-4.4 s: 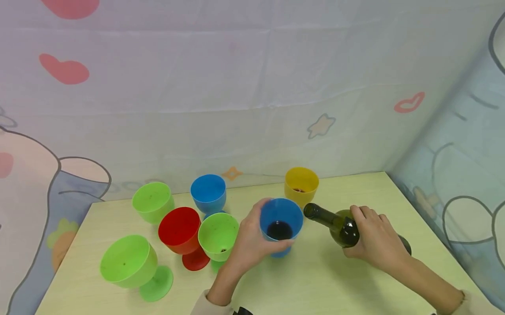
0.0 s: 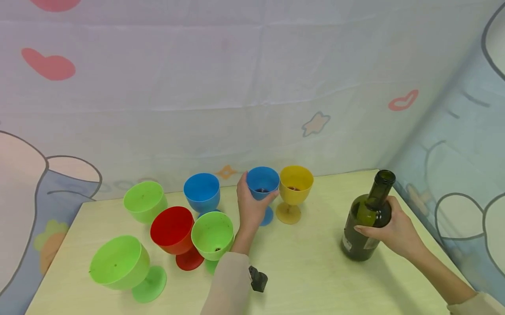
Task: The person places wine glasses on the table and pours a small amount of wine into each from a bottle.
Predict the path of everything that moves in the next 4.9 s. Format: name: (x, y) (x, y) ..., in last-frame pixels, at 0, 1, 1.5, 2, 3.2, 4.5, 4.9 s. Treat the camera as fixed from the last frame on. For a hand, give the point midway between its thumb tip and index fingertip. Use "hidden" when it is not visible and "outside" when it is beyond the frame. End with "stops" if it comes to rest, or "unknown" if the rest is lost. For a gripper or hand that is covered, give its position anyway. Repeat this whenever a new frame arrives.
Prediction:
left hand: (259, 179) (267, 186) (268, 199) (259, 206) (216, 223) stops

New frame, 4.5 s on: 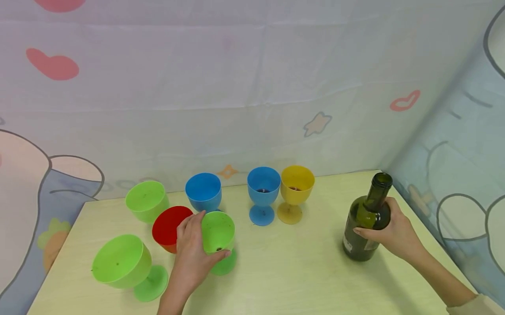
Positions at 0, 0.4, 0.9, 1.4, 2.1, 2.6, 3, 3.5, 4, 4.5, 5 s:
dark green wine bottle: (367, 220) (366, 221) (365, 221) (362, 221) (350, 222) (347, 222) (348, 222) (340, 220) (347, 226) (350, 227) (352, 224)
green plastic goblet: (218, 240) (220, 242) (227, 239) (241, 239) (253, 238) (260, 240) (263, 240) (264, 242) (265, 242) (267, 244) (268, 246)
left hand: (218, 226) (220, 226) (226, 223) (242, 223) (253, 224) (260, 226) (263, 227) (263, 229) (264, 231) (267, 234) (268, 237)
right hand: (358, 211) (357, 212) (356, 212) (352, 212) (338, 214) (336, 215) (336, 214) (333, 218) (331, 222) (327, 226) (327, 225)

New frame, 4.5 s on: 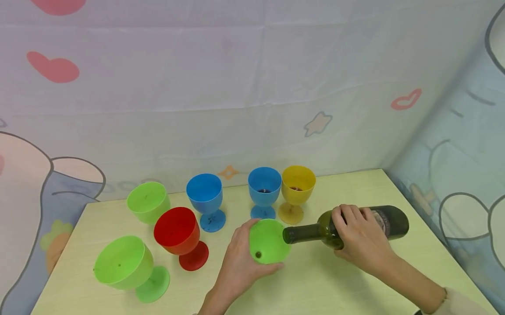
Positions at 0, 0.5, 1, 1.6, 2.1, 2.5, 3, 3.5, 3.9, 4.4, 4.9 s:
dark green wine bottle: (351, 227) (354, 224) (355, 220) (357, 216) (360, 213) (361, 212) stops
right hand: (329, 226) (329, 225) (328, 221) (329, 217) (330, 215) (332, 213) stops

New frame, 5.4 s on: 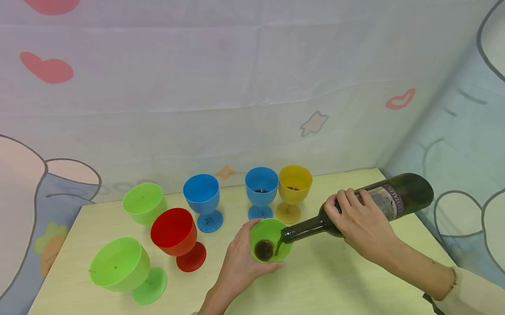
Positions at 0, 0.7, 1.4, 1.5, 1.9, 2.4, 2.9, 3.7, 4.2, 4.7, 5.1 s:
dark green wine bottle: (362, 209) (362, 214) (357, 228) (356, 229) (353, 235) (348, 237) (345, 234) (356, 223) (362, 221) (366, 220) (368, 220)
green plastic goblet: (270, 244) (271, 245) (270, 246) (270, 246) (269, 247) (267, 243) (260, 240) (252, 238) (252, 237) (256, 234) (260, 227)
left hand: (269, 235) (270, 234) (270, 236) (269, 236) (269, 236) (267, 232) (260, 229) (252, 225) (252, 224) (255, 220) (258, 213)
right hand: (331, 208) (332, 214) (332, 224) (332, 226) (330, 234) (328, 235) (332, 228) (344, 214) (351, 210) (357, 209) (360, 209)

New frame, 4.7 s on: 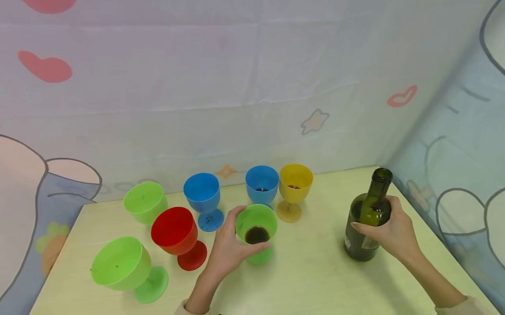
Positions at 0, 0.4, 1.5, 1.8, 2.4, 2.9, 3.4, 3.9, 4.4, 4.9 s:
green plastic goblet: (256, 233) (261, 225) (271, 220) stops
left hand: (255, 219) (258, 212) (268, 205) (268, 205) (242, 192) (223, 184) (210, 178) (209, 177) (209, 180) (210, 182)

